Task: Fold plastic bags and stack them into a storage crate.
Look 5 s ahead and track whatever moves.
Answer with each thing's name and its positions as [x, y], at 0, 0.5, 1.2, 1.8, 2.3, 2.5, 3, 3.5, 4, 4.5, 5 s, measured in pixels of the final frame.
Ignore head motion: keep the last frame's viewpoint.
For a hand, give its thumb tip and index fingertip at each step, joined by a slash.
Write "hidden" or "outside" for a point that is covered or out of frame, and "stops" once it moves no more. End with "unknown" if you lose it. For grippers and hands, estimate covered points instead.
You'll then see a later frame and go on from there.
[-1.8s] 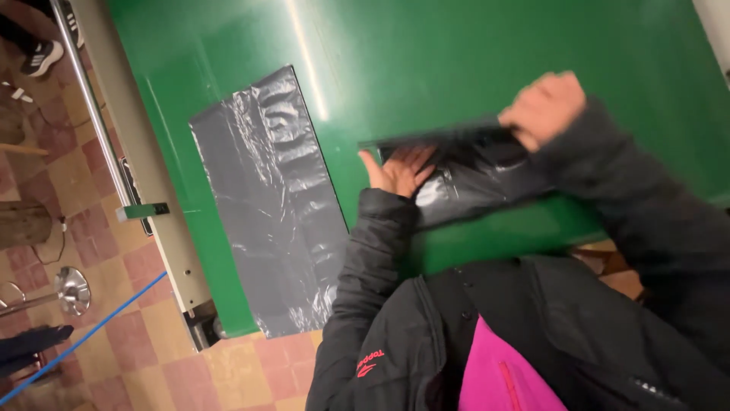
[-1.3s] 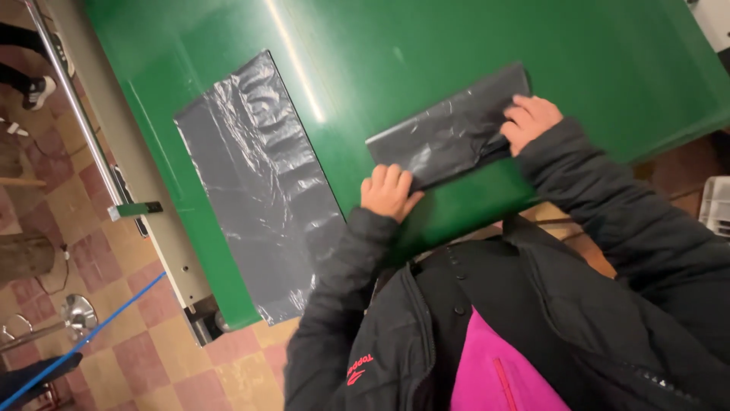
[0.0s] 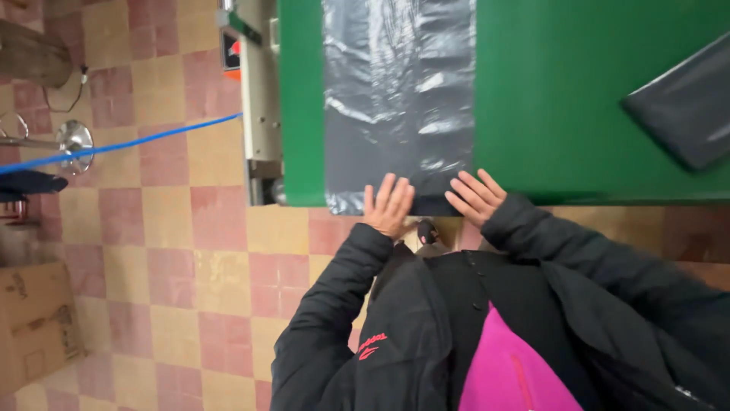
dark gray plastic bag: [399, 103] [406, 92] [417, 81] [400, 109] [405, 77] [401, 96] [387, 95] [429, 127] [449, 112] [695, 97] [723, 195]
left hand: [419, 222]/[411, 185] [334, 175]/[335, 167] [339, 5]/[333, 12] [295, 59]/[346, 58] [383, 24]/[432, 52] [349, 31]/[404, 41] [332, 121]/[318, 92] [395, 97]/[405, 122] [431, 97]/[418, 84] [697, 68]/[671, 52] outside
right hand: [472, 212]/[454, 191] [486, 169]/[480, 158] [441, 2]/outside [442, 63]/[440, 56] [442, 13]/outside [431, 46]/[423, 40] [430, 122]/[420, 113] [426, 177]/[419, 168] [462, 130]/[470, 131] outside outside

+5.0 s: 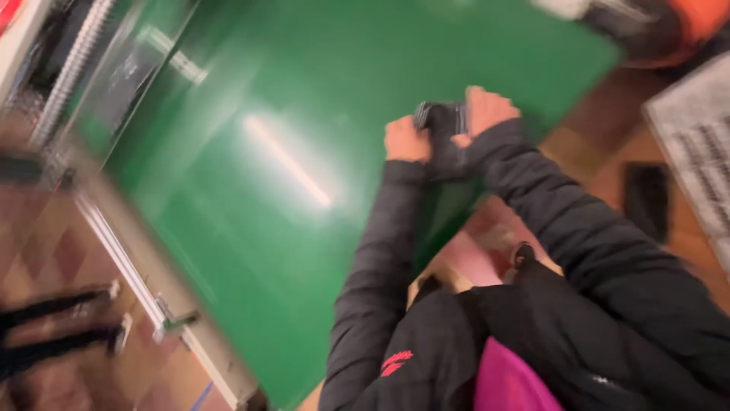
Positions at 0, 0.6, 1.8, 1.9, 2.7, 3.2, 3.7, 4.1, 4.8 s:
dark gray plastic bag: [445, 137] outside outside outside hidden hidden hidden hidden hidden
dark gray plastic bag: hidden hidden [212, 94] [212, 94] [324, 183] [303, 161] [307, 159] [301, 169] [328, 164]
left hand: [426, 132]/[412, 125] outside [688, 158]/[714, 108] [572, 170]/[567, 133] [400, 237]/[397, 230] [259, 194]/[265, 193] [263, 194]/[254, 201] [270, 205]/[293, 172] [359, 215]/[353, 217]
right hand: [455, 139]/[470, 90] outside outside [594, 126]/[594, 106] [464, 116]/[456, 99] [307, 95]/[289, 83] [296, 117]/[280, 105] [285, 121]/[281, 117] [372, 184]/[356, 182]

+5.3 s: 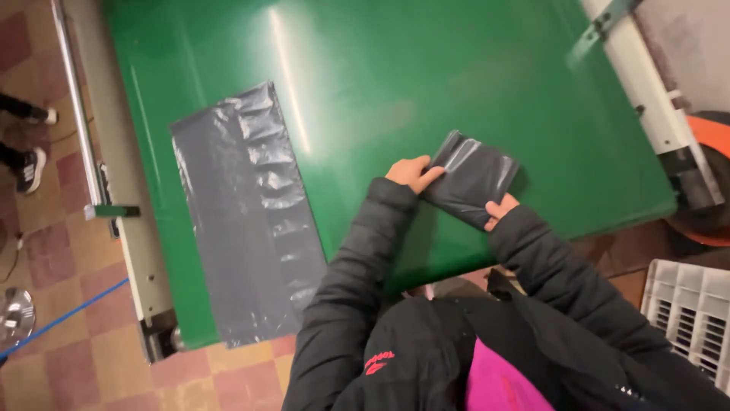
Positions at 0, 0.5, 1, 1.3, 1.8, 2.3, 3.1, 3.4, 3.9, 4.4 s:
dark gray plastic bag: [249, 211] [255, 217] [264, 202] [288, 218] [309, 200] [293, 227] [304, 226] [333, 223] [346, 222] [405, 205]
left hand: [436, 167]/[428, 165] [345, 309]/[318, 279] [226, 343]/[225, 336] [185, 281]/[190, 274] [204, 166]/[201, 166] [177, 214]/[223, 207] [249, 299]/[245, 293] [268, 231]/[280, 249] [291, 224]/[281, 218] [354, 204]/[352, 195]
right hand: [486, 198]/[480, 181] [388, 287]/[378, 268] [334, 299]/[323, 293] [325, 235]/[325, 226] [282, 149]/[282, 130] [271, 218]/[261, 215] [271, 294]/[251, 280] [313, 282]/[303, 271] [344, 248]/[344, 244] [416, 229]/[442, 215]

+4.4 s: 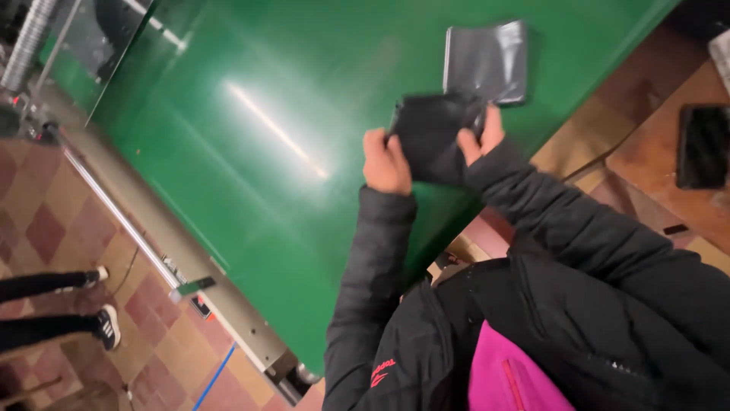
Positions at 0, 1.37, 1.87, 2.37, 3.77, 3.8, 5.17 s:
dark gray plastic bag: [436, 137] outside outside hidden hidden hidden hidden
dark gray plastic bag: hidden hidden hidden outside [474, 13] [479, 14] [439, 29]
left hand: [392, 138]/[385, 132] outside [638, 151]/[638, 132] [627, 161]/[627, 150] [514, 142]/[514, 136] [516, 143]/[516, 137] [363, 79]/[404, 59]
right hand: [460, 134]/[478, 105] outside outside outside [625, 74]/[613, 64] [638, 66]/[622, 60] outside

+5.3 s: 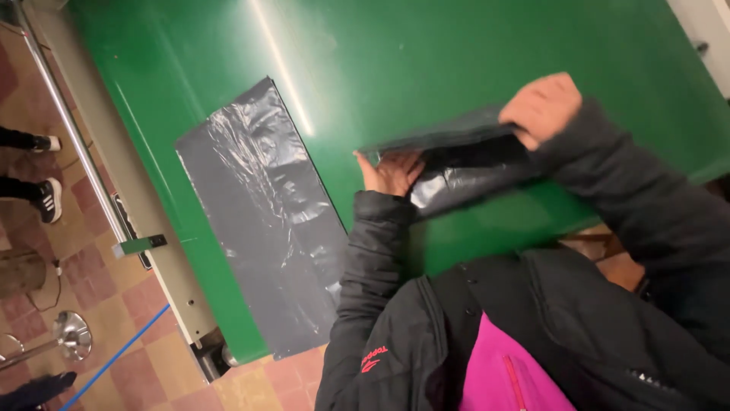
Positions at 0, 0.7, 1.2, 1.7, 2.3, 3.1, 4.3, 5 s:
dark gray plastic bag: [456, 160] [496, 180] [513, 159] [520, 150] stops
dark gray plastic bag: [262, 217] [262, 217] [262, 217] [289, 228] [316, 221] [332, 189] [359, 223] [362, 210]
left hand: [356, 150]/[409, 137] [454, 232]/[445, 228] [479, 159]/[462, 156] [378, 328]/[357, 312] [262, 357]/[263, 347] [215, 195]/[199, 193] [305, 250]/[320, 265] [314, 241]/[302, 241]
right hand: [515, 124]/[508, 117] [481, 242]/[462, 218] [536, 164]/[520, 162] [409, 312]/[389, 297] [394, 277]/[387, 267] [285, 144]/[284, 127] [349, 285]/[334, 280] [371, 237]/[385, 223]

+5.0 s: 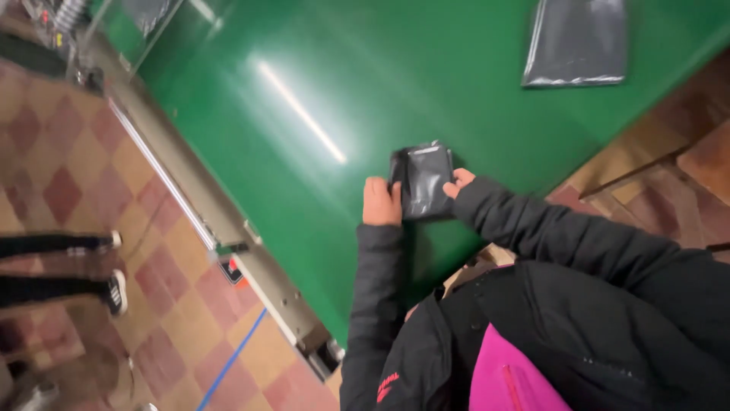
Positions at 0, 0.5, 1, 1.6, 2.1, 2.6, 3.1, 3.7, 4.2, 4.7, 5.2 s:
dark gray plastic bag: [422, 180] [569, 51] [552, 71] outside outside outside outside hidden hidden hidden hidden
dark gray plastic bag: hidden hidden hidden hidden hidden hidden hidden outside [563, 33] [556, 110] [516, 94]
left hand: [398, 183]/[386, 186] [545, 39]/[524, 47] [569, 42]/[545, 40] outside outside outside outside [690, 149]/[682, 126] [584, 173]/[576, 153] [604, 219]/[600, 210] [424, 96]/[413, 93]
right hand: [445, 186]/[453, 173] [625, 24]/outside [610, 50]/[635, 24] outside outside outside outside outside outside outside/[707, 108] [510, 17]/[507, 3]

